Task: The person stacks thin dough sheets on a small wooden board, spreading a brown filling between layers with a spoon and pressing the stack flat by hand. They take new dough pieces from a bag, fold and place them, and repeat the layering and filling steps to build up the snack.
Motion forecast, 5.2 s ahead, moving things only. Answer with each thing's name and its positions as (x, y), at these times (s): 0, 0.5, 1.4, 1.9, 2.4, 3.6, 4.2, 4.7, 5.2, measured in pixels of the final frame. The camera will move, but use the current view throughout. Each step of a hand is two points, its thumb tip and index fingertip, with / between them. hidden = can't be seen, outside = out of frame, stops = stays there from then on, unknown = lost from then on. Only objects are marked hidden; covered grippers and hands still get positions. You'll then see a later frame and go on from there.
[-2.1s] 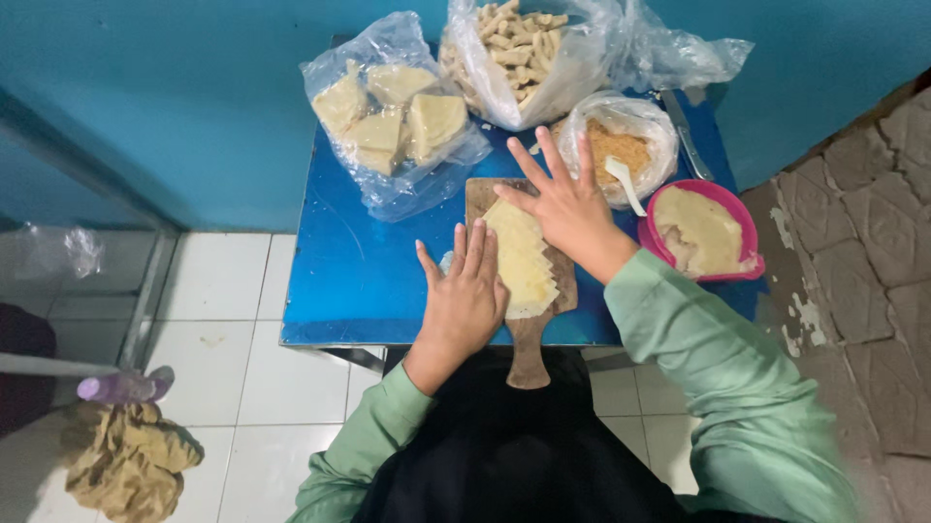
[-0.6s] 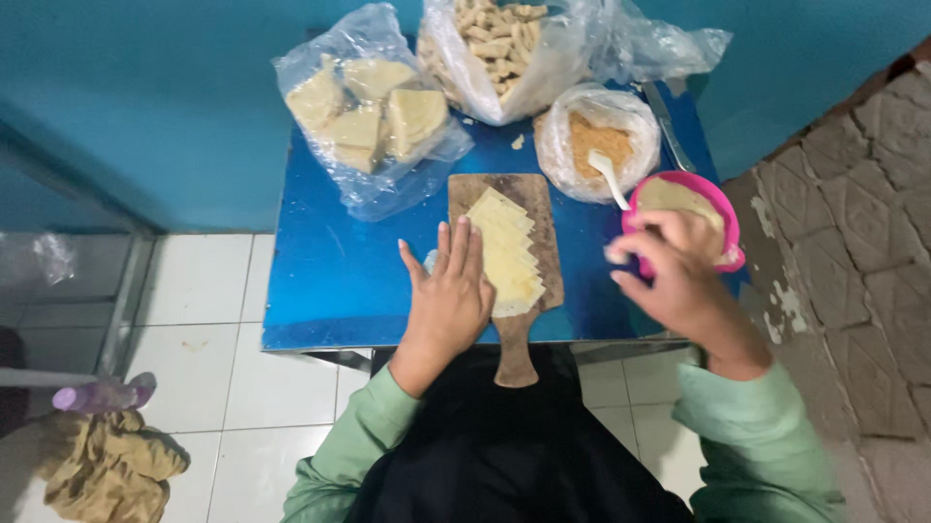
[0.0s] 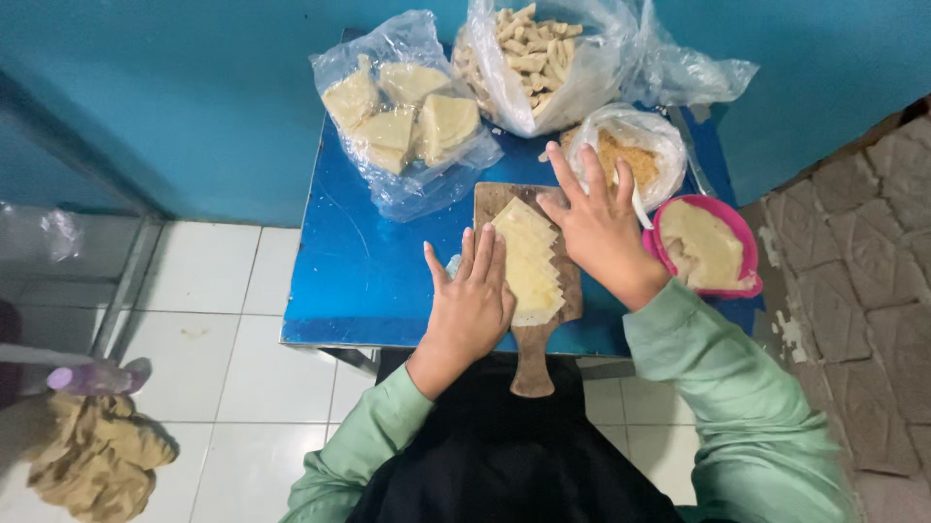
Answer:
right hand: (569, 217)/(535, 197) (556, 211)/(525, 180) (559, 253)/(517, 227) (563, 237)/(539, 205) (564, 344)/(546, 316) (559, 220)/(515, 199) (714, 275)/(819, 241) (722, 324)/(745, 271) (760, 334)/(752, 292)

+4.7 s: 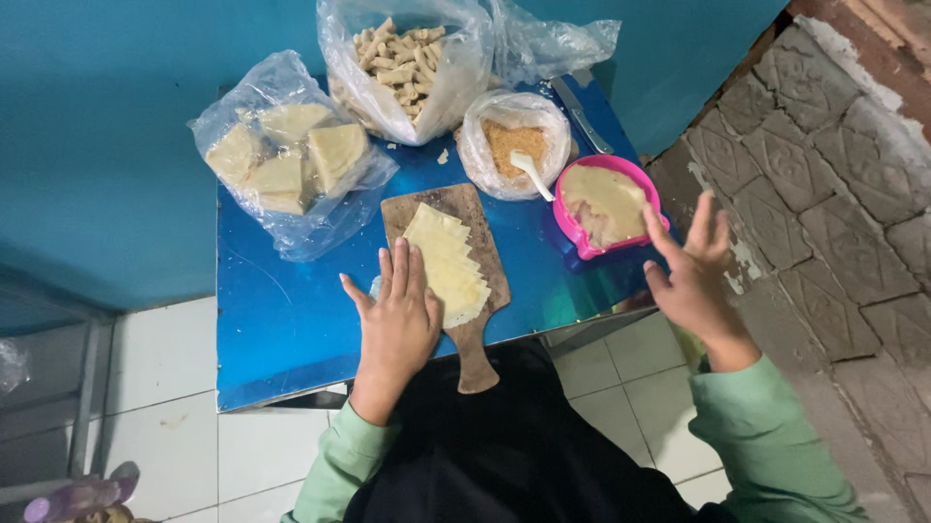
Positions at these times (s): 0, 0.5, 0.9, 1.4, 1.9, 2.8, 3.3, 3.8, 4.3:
torn pale dough scrap: (375, 288) (375, 288) (375, 288) (375, 288) (375, 288) (386, 295) (437, 306) (442, 301) (440, 296)
left hand: (426, 294)/(410, 248) (427, 292)/(409, 247) (431, 294)/(411, 245) (434, 289)/(409, 241) (431, 287)/(408, 237) (398, 314)/(383, 293) (441, 313)/(430, 319) (446, 319)/(433, 311) (436, 322)/(421, 277)
right hand: (651, 266)/(651, 211) (684, 265)/(663, 228) (701, 265)/(667, 229) (668, 268)/(674, 231) (672, 274)/(674, 217) (640, 281)/(635, 243) (451, 374)/(449, 309) (463, 321)/(452, 291) (469, 293)/(463, 266)

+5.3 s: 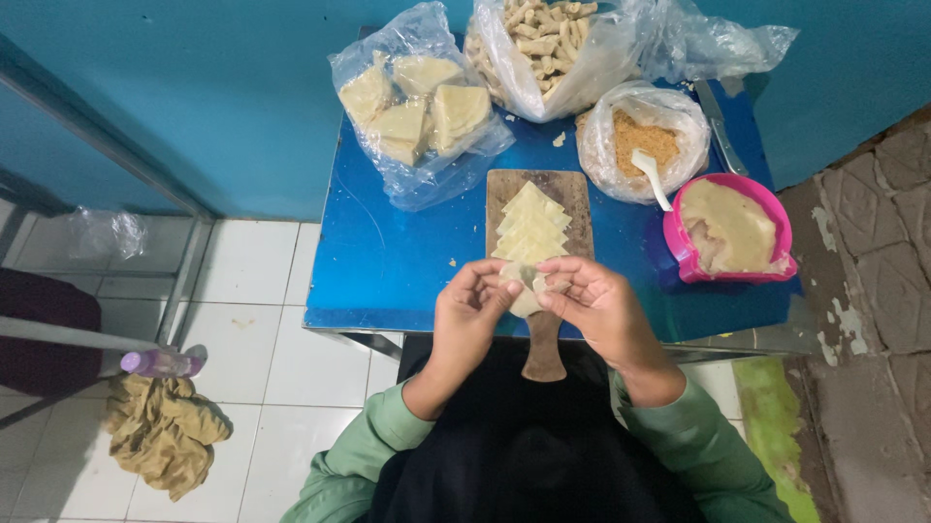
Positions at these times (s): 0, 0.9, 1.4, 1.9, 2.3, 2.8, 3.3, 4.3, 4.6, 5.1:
white plastic spoon: (649, 173) (649, 173) (649, 173) (649, 173) (650, 172) (643, 142) (654, 146) (573, 263) (568, 275) (565, 276)
torn pale dough scrap: (527, 286) (475, 256) stops
left hand: (515, 286)/(511, 268) (518, 298)/(517, 282) (532, 308)/(535, 296) (523, 307)/(525, 294) (525, 308)/(503, 287) (554, 399)/(567, 348) (552, 381)/(549, 329) (515, 286)/(504, 282) (514, 286)/(507, 273) (518, 286)/(512, 261)
right hand: (543, 298)/(536, 268) (538, 298)/(546, 245) (561, 284)/(547, 265) (601, 263)/(594, 244) (641, 217)/(664, 184) (661, 152)/(664, 140) (673, 126)/(666, 127) (621, 265)/(615, 258) (610, 281)/(605, 270) (608, 287)/(607, 274)

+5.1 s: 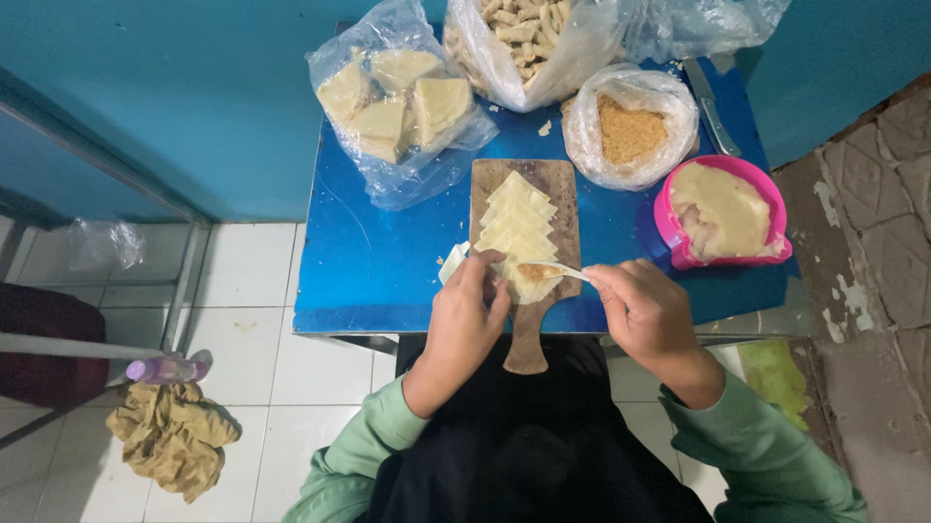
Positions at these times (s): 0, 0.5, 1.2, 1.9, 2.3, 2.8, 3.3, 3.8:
white plastic spoon: (550, 270) (624, 195) (639, 143) stops
left hand: (505, 281)/(497, 257) (513, 281)/(503, 258) (527, 298)/(535, 283) (525, 294)/(529, 280) (526, 289)/(526, 277) (521, 293)/(526, 285) (521, 289)/(511, 284) (521, 274)/(519, 268)
right hand: (595, 278)/(593, 266) (678, 209)/(668, 199) (560, 275)/(569, 263) (546, 281)/(556, 267) (546, 284)/(546, 261) (549, 292)/(542, 276) (537, 300)/(538, 275) (537, 277)/(541, 269)

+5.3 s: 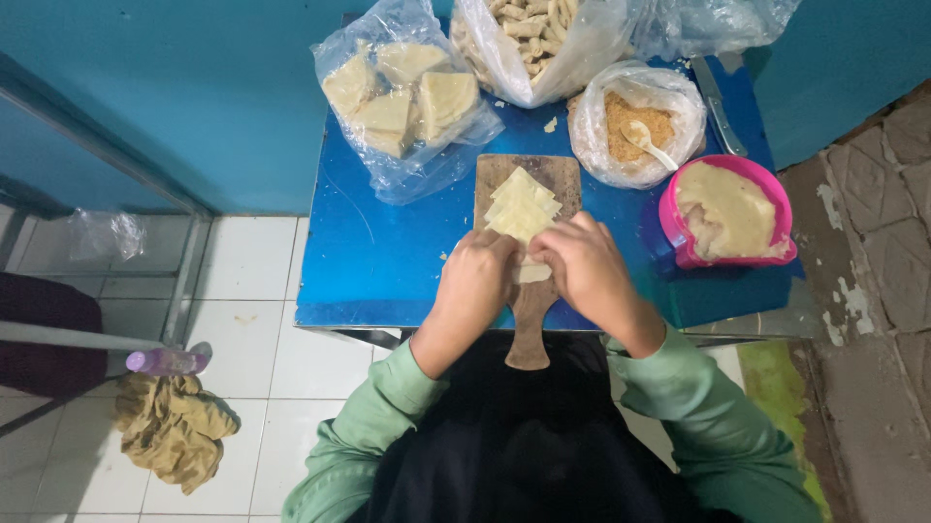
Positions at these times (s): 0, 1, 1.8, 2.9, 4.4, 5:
white plastic spoon: (647, 142) (647, 142) (650, 143) (642, 125) (552, 247) (591, 210)
thin dough sheet: (524, 250) (504, 250) hidden hidden hidden hidden
left hand: (507, 260)/(512, 254) (507, 264)/(498, 243) (556, 49)/outside (549, 364)/(545, 325) (504, 256)/(493, 243) (512, 255)/(507, 233)
right hand: (539, 253)/(534, 251) (549, 237)/(527, 207) (650, 164)/(668, 135) (665, 111)/(664, 117) (597, 255)/(595, 247) (640, 209)/(635, 201)

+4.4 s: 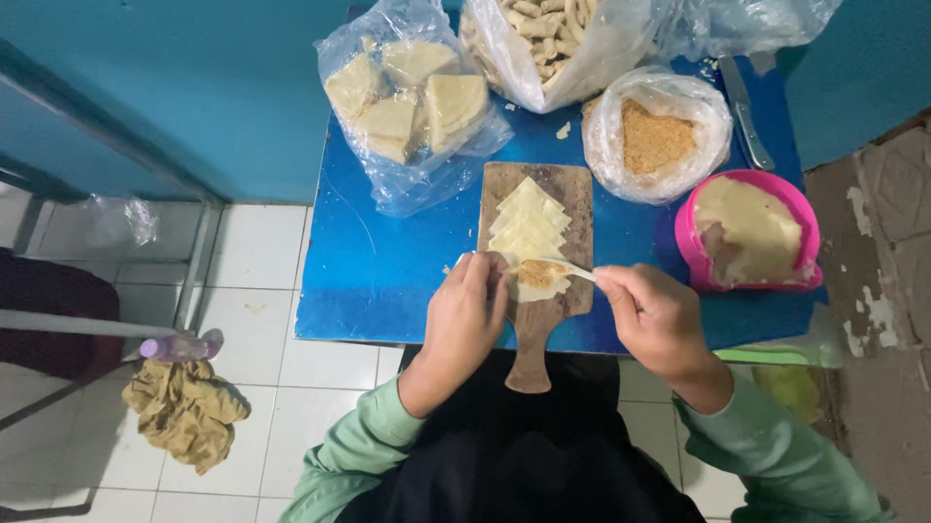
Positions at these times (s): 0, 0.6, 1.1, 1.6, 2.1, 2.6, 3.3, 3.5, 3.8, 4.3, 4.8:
white plastic spoon: (557, 269) (600, 230) (666, 146) (662, 158) stops
left hand: (506, 280)/(495, 266) (515, 277)/(510, 255) (521, 267)/(509, 246) (493, 283)/(494, 254) (519, 270)/(502, 235) (526, 254)/(526, 234) (523, 255)/(523, 230) (526, 249)/(524, 224) (520, 251)/(515, 218) (517, 265)/(519, 249) (527, 281)/(520, 249)
right hand: (604, 281)/(602, 273) (652, 235)/(647, 225) (685, 170)/(691, 127) (551, 283)/(565, 264) (554, 269)/(563, 258) (551, 266)/(561, 241) (549, 259)/(551, 238) (556, 252)/(555, 229) (546, 253)/(551, 222) (536, 262)/(541, 240) (546, 256)/(542, 246)

